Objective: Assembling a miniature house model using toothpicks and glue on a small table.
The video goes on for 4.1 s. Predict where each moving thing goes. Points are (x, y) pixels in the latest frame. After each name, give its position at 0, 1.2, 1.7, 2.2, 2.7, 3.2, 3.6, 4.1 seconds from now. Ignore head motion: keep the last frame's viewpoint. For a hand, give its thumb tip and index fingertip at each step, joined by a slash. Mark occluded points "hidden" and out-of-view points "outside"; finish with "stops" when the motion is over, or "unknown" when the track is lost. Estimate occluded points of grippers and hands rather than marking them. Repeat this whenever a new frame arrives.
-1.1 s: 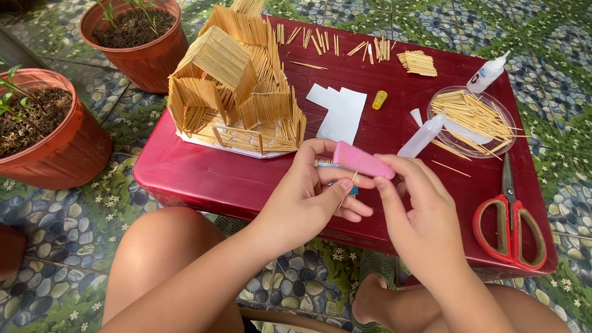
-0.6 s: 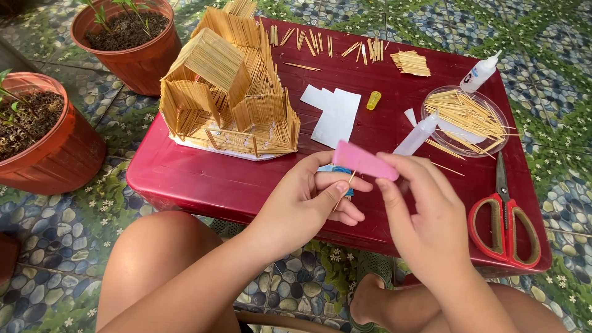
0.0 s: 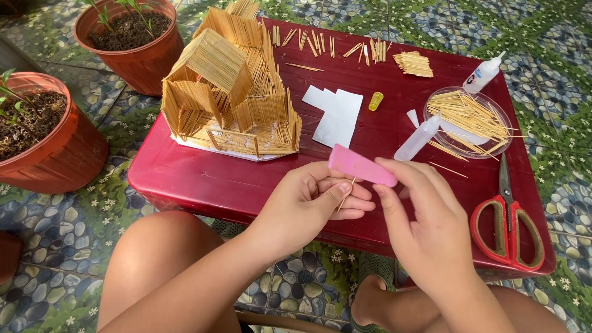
pink sanding block: (361, 166) (354, 163) (373, 154) (371, 151) (360, 159) (387, 146) (387, 187) (383, 184)
single toothpick: (347, 193) (346, 193) (346, 184) (345, 181) (342, 193) (336, 177) stops
left hand: (351, 186)/(366, 183) (349, 184)/(365, 173) (347, 181)/(359, 175) (345, 178)/(357, 174) (346, 180)/(360, 175) (334, 172)/(347, 168) (336, 173)/(338, 171) (335, 176)/(342, 172)
right hand: (384, 184)/(382, 160) (379, 181)/(377, 157) (390, 179)/(388, 151) (389, 176)/(389, 151) (382, 179)/(382, 158) (393, 175)/(397, 160) (391, 201)/(409, 220) (386, 179)/(387, 185)

